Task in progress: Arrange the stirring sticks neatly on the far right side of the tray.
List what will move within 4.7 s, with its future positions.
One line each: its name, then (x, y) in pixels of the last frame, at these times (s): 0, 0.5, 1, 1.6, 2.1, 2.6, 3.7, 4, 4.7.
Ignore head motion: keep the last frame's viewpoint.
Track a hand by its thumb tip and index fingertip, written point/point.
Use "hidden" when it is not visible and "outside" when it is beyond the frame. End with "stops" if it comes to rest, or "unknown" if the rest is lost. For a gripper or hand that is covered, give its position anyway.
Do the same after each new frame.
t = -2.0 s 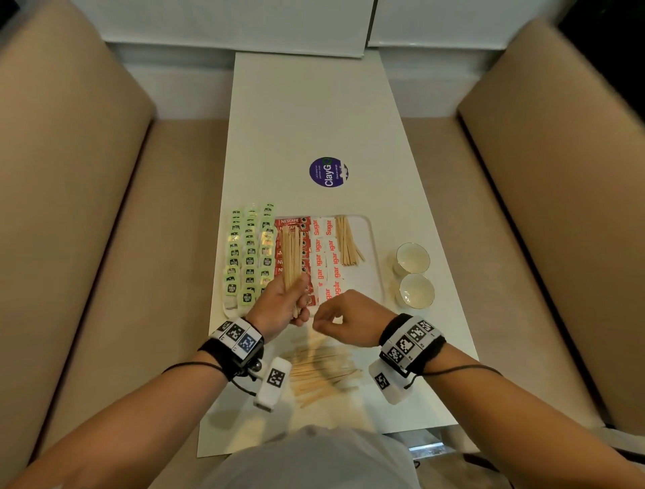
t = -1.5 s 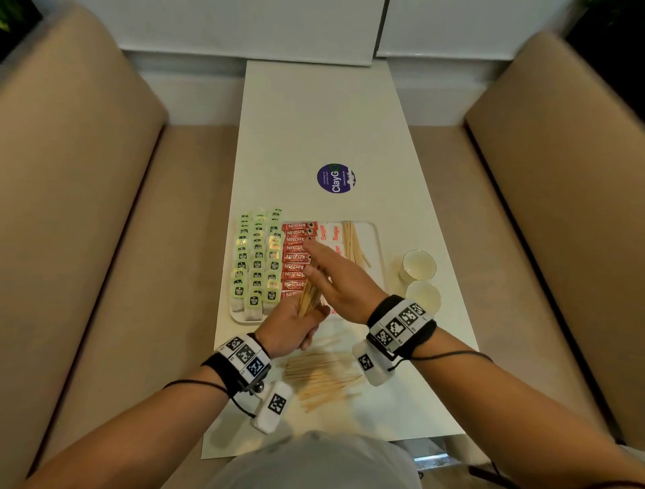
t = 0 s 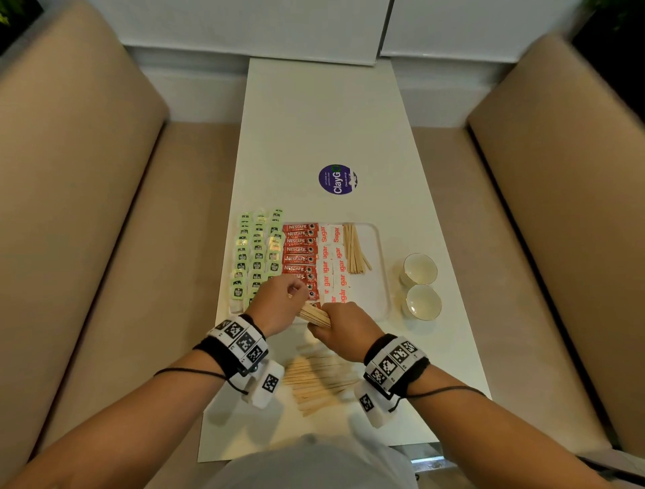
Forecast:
bundle of wooden stirring sticks: (315, 316) (327, 324) (352, 266) (354, 249) (358, 248) (361, 246) stops
left hand: (306, 285)/(305, 298) (328, 286)/(312, 291) (357, 242)/(351, 251) (344, 245)/(343, 242) (349, 248)/(346, 243) (352, 252)/(350, 245) (346, 256)/(346, 243) stops
right hand: (311, 323)/(318, 326) (309, 310)/(325, 325) (344, 273)/(357, 286) (365, 244)/(366, 250) (368, 244)/(369, 249) (364, 250)/(367, 249) (367, 294)/(362, 297) (361, 286)/(355, 287) (354, 286)/(351, 291)

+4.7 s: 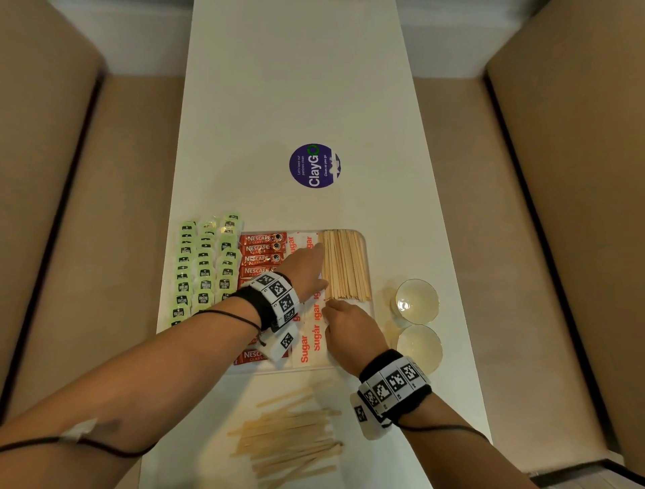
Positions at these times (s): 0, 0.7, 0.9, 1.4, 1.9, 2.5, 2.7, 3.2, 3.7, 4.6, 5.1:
bundle of wooden stirring sticks: (287, 440) (287, 440) (287, 440) (287, 440) (287, 440) (287, 440) (287, 440) (293, 437) (290, 432) stops
left hand: (326, 281)/(321, 262) (329, 281)/(324, 261) (328, 281)/(323, 262) (328, 283)/(324, 261) (323, 278)/(320, 258) (293, 391)/(295, 355) (289, 429)/(287, 382) (281, 486)/(281, 426) (284, 458)/(277, 434) (270, 434)/(271, 429) (272, 437)/(267, 437)
right hand: (330, 323)/(327, 328) (351, 305)/(353, 316) (352, 310)/(357, 322) (332, 315)/(338, 322) (339, 308)/(344, 323) (319, 394)/(316, 360) (308, 443)/(302, 391) (304, 484)/(295, 400) (296, 445)/(302, 429) (308, 431)/(309, 425) (319, 450)/(320, 445)

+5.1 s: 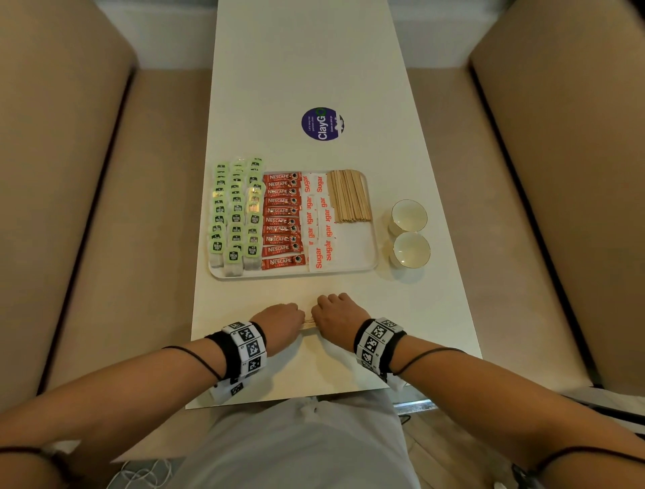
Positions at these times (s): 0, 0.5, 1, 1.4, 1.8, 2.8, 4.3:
bundle of wooden stirring sticks: (308, 323) (306, 327) (301, 323) (302, 286) (322, 266) (310, 254) (342, 245)
left hand: (294, 323)/(290, 326) (292, 329)/(292, 327) (299, 331)/(291, 327) (301, 297)/(283, 308) (327, 276)/(311, 286) (302, 214)/(303, 246) (357, 201)/(347, 209)
right hand: (332, 335)/(333, 329) (317, 320)/(318, 318) (303, 326)/(315, 316) (315, 278)/(323, 275) (335, 223)/(318, 244) (324, 237)/(324, 264) (331, 238)/(352, 251)

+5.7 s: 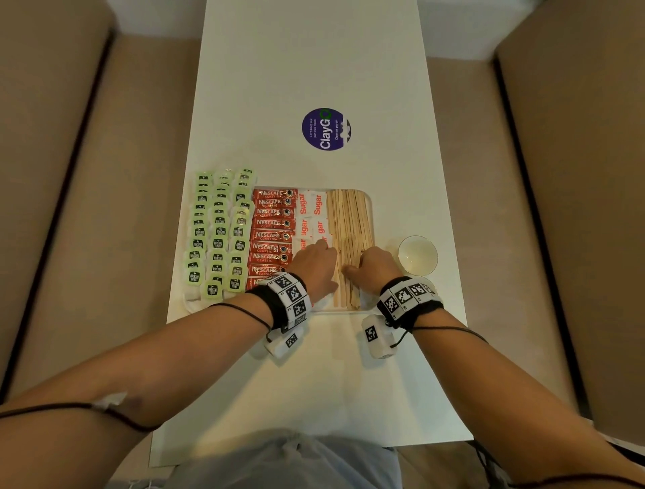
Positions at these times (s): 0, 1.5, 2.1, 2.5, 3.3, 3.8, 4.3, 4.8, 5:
left hand: (336, 283)/(330, 259) (352, 281)/(356, 250) (345, 261)/(349, 241) (347, 263)/(344, 238) (346, 278)/(334, 244) (344, 260)/(339, 241) (345, 244)/(339, 242) (339, 242)/(340, 237) (338, 240)/(342, 237)
right hand: (343, 266)/(358, 271) (378, 267)/(377, 267) (373, 275)/(375, 280) (371, 278)/(370, 280) (364, 251)/(362, 245) (365, 256)/(365, 259) (352, 280)/(357, 287) (357, 253)/(353, 243) (360, 250)/(358, 247)

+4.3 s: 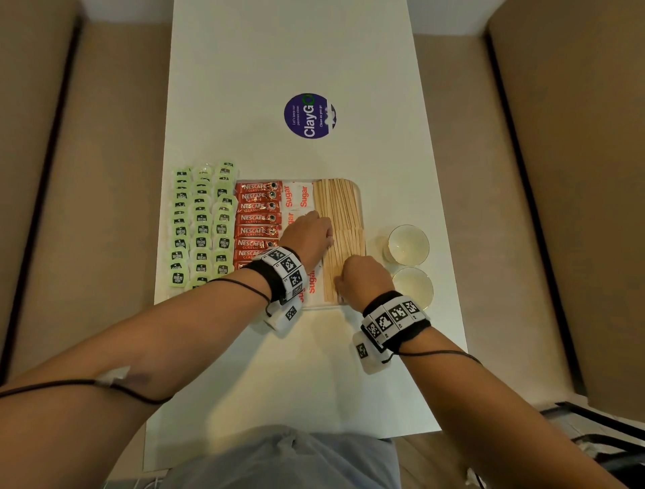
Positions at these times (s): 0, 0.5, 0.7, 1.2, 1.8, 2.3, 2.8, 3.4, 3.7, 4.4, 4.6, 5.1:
bundle of wooden stirring sticks: (338, 264) (336, 264) (338, 264) (340, 266) (340, 265) (340, 266) (335, 288) stops
white tray with sachets: (267, 241) (267, 241) (267, 241) (267, 241) (267, 241) (267, 241) (267, 241) (267, 241) (270, 242) (273, 243) (270, 247) (267, 261)
left hand: (333, 236)/(327, 235) (327, 235)/(328, 229) (326, 233)/(330, 230) (325, 232)/(332, 226) (328, 233)/(337, 226) (323, 236)/(333, 225) (272, 248)/(273, 232) (177, 304)/(161, 281) (180, 304)/(156, 282) (191, 312)/(183, 298) (192, 321)/(187, 303) (185, 309)/(183, 303)
right hand: (342, 274)/(347, 280) (346, 245)/(342, 235) (350, 242)/(347, 239) (352, 234)/(351, 236) (349, 236)/(341, 237) (349, 230)/(341, 230) (348, 258)/(343, 246) (342, 299)/(351, 277) (338, 300)/(357, 279) (346, 286)/(355, 281) (347, 289)/(356, 285) (337, 292)/(352, 285)

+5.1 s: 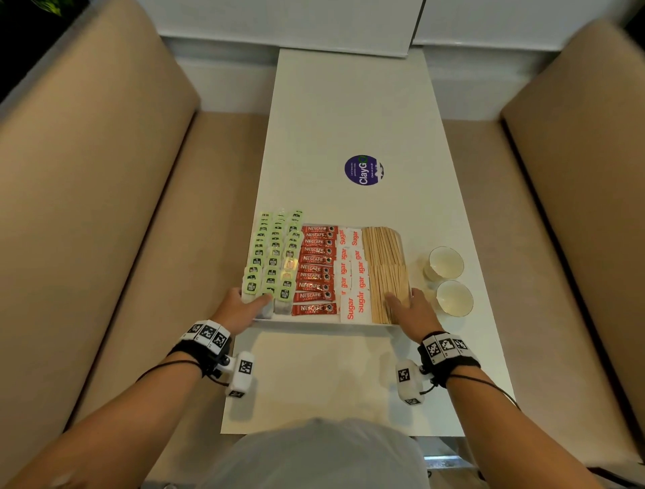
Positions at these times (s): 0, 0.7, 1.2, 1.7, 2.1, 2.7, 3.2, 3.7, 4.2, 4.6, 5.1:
white tray with sachets: (328, 273) (328, 269) (325, 245) (329, 214) (330, 196) (328, 194) (325, 200) (324, 202) (325, 203) (323, 198) (323, 191)
left hand: (271, 295)/(266, 294) (270, 285)/(263, 289) (263, 264)/(256, 269) (267, 233)/(256, 238) (270, 211)/(258, 217) (277, 202)/(265, 211) (279, 207)/(267, 214) (278, 212)/(273, 213) (276, 235)/(267, 227) (273, 230)/(268, 222) (271, 220)/(268, 212)
right hand: (388, 294)/(399, 293) (388, 289)/(400, 283) (390, 269)/(401, 262) (393, 234)/(406, 229) (391, 214)/(405, 209) (380, 205)/(394, 205) (372, 212)/(387, 212) (373, 215)/(391, 222) (370, 242)/(391, 232) (375, 234)/(390, 225) (383, 224)/(392, 220)

